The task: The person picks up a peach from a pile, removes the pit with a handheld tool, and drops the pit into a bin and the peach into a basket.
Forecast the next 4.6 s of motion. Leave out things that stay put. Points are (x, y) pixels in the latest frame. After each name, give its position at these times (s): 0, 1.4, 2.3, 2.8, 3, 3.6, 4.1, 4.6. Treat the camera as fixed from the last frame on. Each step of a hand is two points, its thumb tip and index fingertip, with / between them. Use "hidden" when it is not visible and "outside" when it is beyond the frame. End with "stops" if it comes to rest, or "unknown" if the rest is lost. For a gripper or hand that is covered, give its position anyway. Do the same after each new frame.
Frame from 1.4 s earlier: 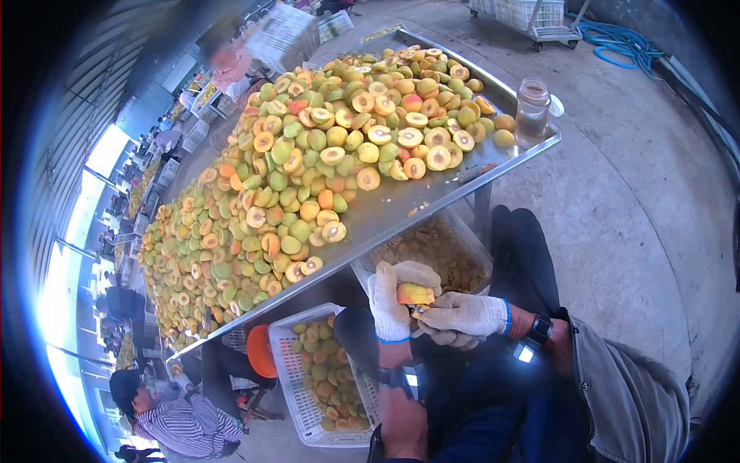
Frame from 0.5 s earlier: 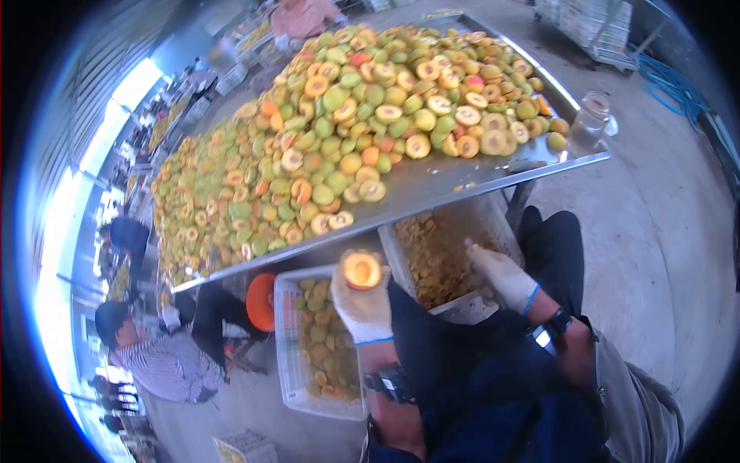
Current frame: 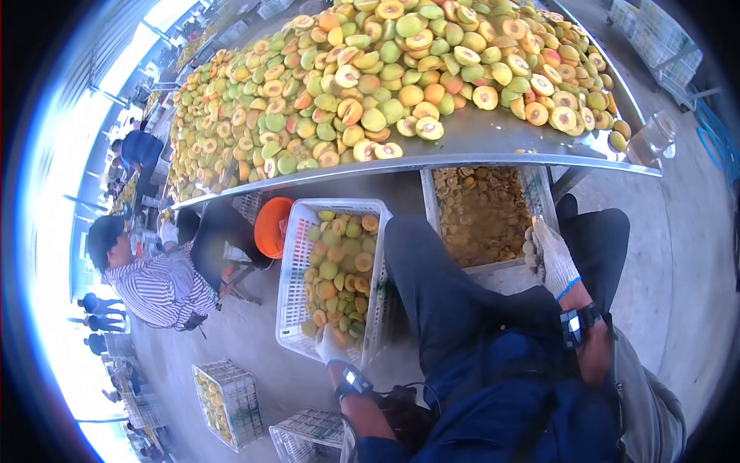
metal pitting tool: (535, 221) (569, 190) (526, 209) (533, 205) (526, 206) (523, 211) (519, 218) (515, 227)
pale yellow-green peach half: (429, 128) (429, 128) (482, 197) (506, 198) (502, 199) (501, 204) (504, 208) (505, 213)
left hand: (330, 323)/(332, 323) (429, 126)/(409, 125) (491, 198)/(485, 177) (489, 182)/(507, 175) (496, 180)/(506, 175) (472, 180)/(503, 182) (474, 181)/(507, 186) (481, 175)/(511, 194)
right hand: (539, 218)/(531, 238) (570, 198)/(558, 215) (531, 227)/(525, 234) (538, 219)/(534, 208) (531, 221)/(532, 214) (527, 222)/(528, 208) (524, 226)/(527, 219) (521, 237)/(527, 212)

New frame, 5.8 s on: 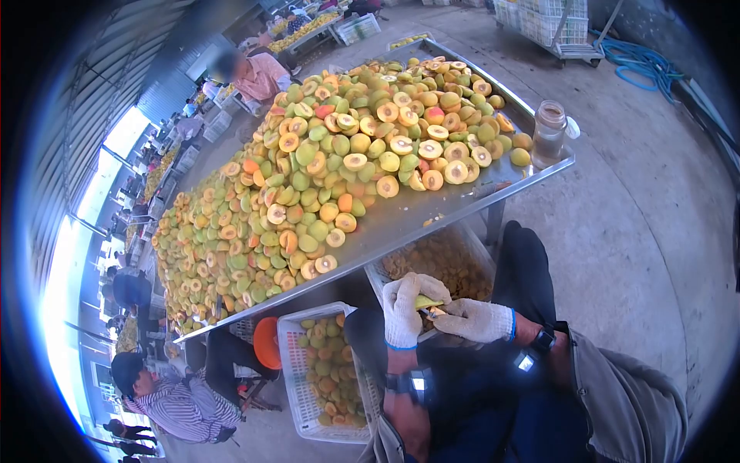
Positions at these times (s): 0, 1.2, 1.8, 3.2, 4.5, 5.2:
metal pitting tool: (432, 313) (430, 287) (430, 284) (433, 279) (430, 295) (429, 307)
pale yellow-green peach half: (425, 302) (381, 294) hidden hidden hidden hidden
green-skinned peach half: (326, 264) (326, 264) (326, 264) (418, 274) (418, 287) (417, 296)
left hand: (409, 276)/(431, 295) (361, 286)/(378, 273) (301, 289)/(294, 291) (395, 271)/(410, 259) (389, 266)/(416, 262) (393, 277)/(421, 281)
right hand: (433, 317)/(433, 339) (436, 286)/(443, 306) (434, 284)/(439, 306) (438, 290)/(438, 290) (434, 301)/(431, 299) (429, 317)/(426, 317)

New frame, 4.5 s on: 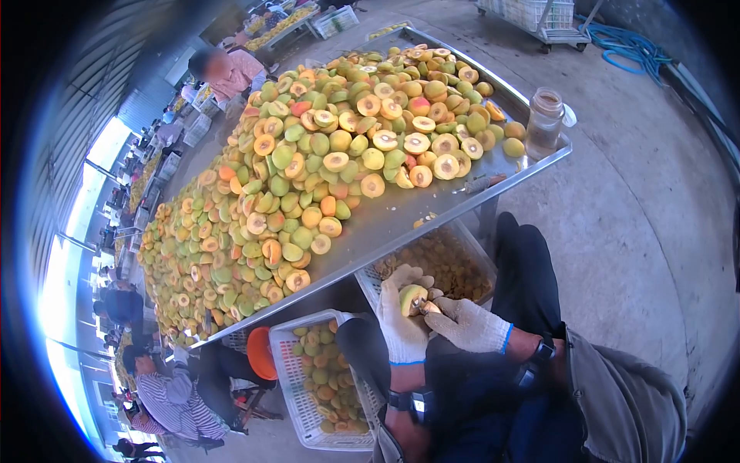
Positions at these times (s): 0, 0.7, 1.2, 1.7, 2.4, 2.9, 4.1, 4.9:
metal pitting tool: (427, 307) (426, 320) (428, 319) (432, 324) (443, 324) (435, 309) (433, 282) (418, 305)
green-skinned peach half: (413, 300) (412, 311) (413, 308) (419, 316) (436, 314) (414, 300) hidden hidden
yellow peach half: (298, 280) (298, 280) (298, 280) (298, 280) (298, 280) (298, 280) (297, 274) (393, 301)
left hand: (379, 279)/(409, 273) (385, 293)/(416, 294) (384, 291)/(418, 293) (397, 291)/(430, 299) (420, 290)/(444, 300) (383, 283)/(416, 286) (307, 271)/(292, 278) (363, 300)/(384, 278)
right hand: (431, 314)/(428, 310) (426, 331)/(424, 329) (427, 331)/(423, 332) (433, 335)/(431, 337) (441, 332)/(441, 342) (442, 315)/(458, 336) (436, 288)/(441, 303) (426, 317)/(436, 322)

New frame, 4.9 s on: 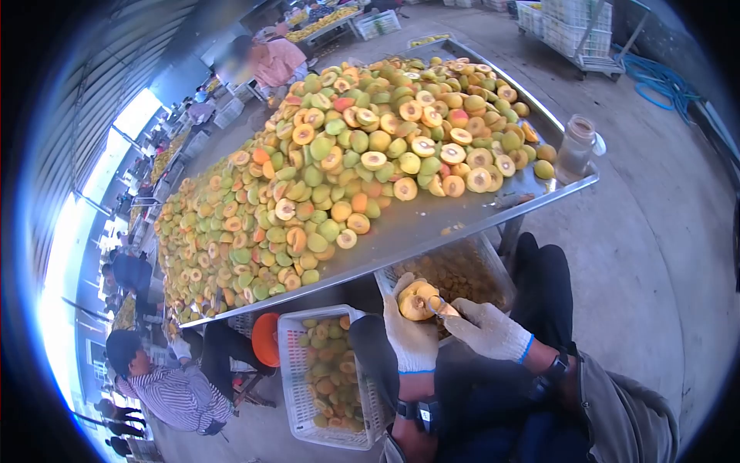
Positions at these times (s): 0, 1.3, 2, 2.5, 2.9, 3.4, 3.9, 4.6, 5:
metal pitting tool: (442, 307) (444, 315) (446, 321) (453, 321) (463, 334) (451, 307) (461, 288) (461, 288) (469, 285)
yellow peach half: (417, 301) (436, 306) (438, 309) (449, 311) (468, 322) (420, 302) hidden hidden hidden
left hand: (387, 297)/(410, 278) (406, 289)/(433, 285) (403, 292)/(436, 291) (421, 294)/(445, 292) (450, 300)/(467, 302) (385, 292)/(412, 282) (295, 369)/(303, 370) (322, 242)/(305, 234) (327, 248)/(307, 234)
right hand: (449, 320)/(456, 326) (447, 321)/(444, 326) (445, 328)/(444, 340) (449, 328)/(459, 344) (461, 336)/(474, 353) (459, 306)/(463, 331) (465, 291)/(467, 314) (461, 291)/(465, 313) (470, 292)/(474, 310)

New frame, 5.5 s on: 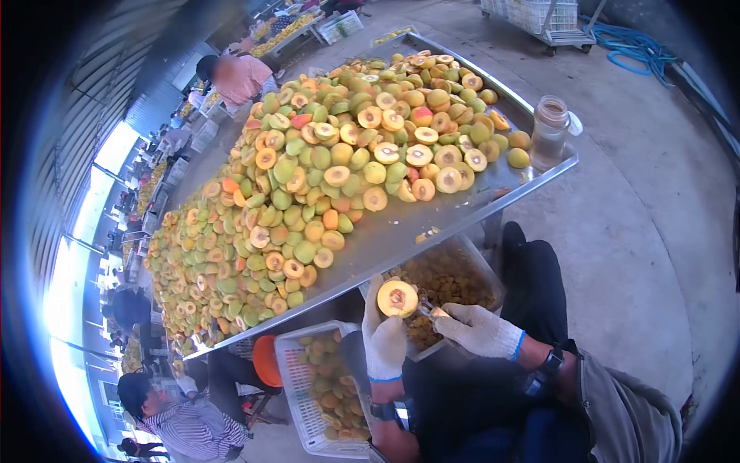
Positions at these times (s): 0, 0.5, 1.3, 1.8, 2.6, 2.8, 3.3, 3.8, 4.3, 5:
metal pitting tool: (431, 310) (433, 313) (428, 326) (423, 332) (420, 339) (421, 335) (422, 330) (422, 330) (420, 337) (427, 343)
orange-yellow peach half: (397, 299) (420, 308) (416, 320) (412, 326) (406, 327) (406, 327) (409, 326) (411, 327) (410, 331) (424, 334)
left hand: (396, 317)/(380, 279) (394, 309)/(404, 282) (382, 314)/(408, 302) (382, 318)/(407, 309) (372, 321)/(399, 308) (371, 323)/(402, 309) (370, 328)/(400, 308) (380, 320)/(401, 308) (378, 324)/(409, 313) (388, 309)/(428, 315)
right hand: (437, 319)/(445, 336) (436, 327)/(448, 327) (426, 337)/(437, 329) (422, 340)/(429, 335) (424, 351)/(428, 327) (422, 347)/(429, 329) (423, 344)/(434, 332) (422, 339)/(432, 326) (418, 345)/(426, 336) (429, 346)/(438, 372)

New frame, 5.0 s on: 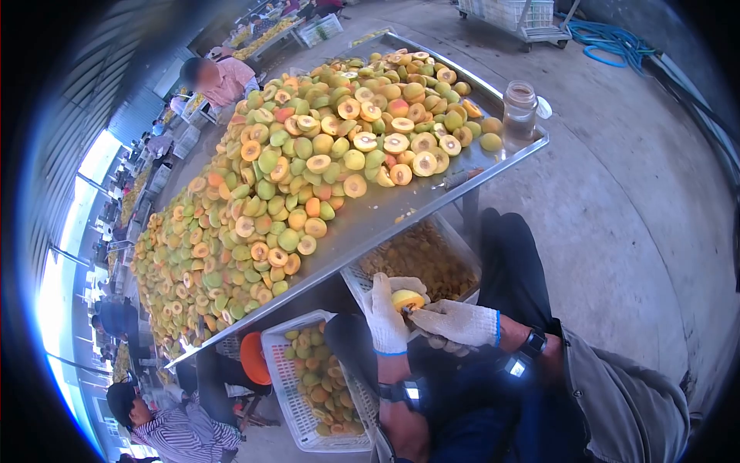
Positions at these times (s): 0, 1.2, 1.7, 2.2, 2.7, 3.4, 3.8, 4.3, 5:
metal pitting tool: (410, 310) (410, 313) (429, 263) (425, 261) (434, 262) (396, 292) (404, 290) (406, 294) (407, 299)
orange-yellow peach half: (407, 301) (402, 300) (305, 341) hidden hidden hidden hidden hidden hidden
orange peach half: (277, 257) (277, 257) (277, 257) (277, 257) (258, 249) (354, 288) (388, 291) (391, 292) (398, 289)
left hand: (370, 277)/(409, 284) (371, 278)/(401, 290) (298, 338)/(294, 330) (267, 330)/(260, 330) (278, 251)/(267, 253) (349, 288)/(353, 270) (356, 289)/(378, 268) (366, 284)/(387, 270) (371, 277)/(397, 272)
right hand: (413, 313)/(424, 340) (415, 317)/(436, 336) (432, 267)/(438, 290) (429, 267)/(432, 288) (433, 265)/(438, 284) (403, 301)/(408, 307) (408, 303)/(419, 301) (408, 305)/(418, 302) (409, 309)/(410, 312)

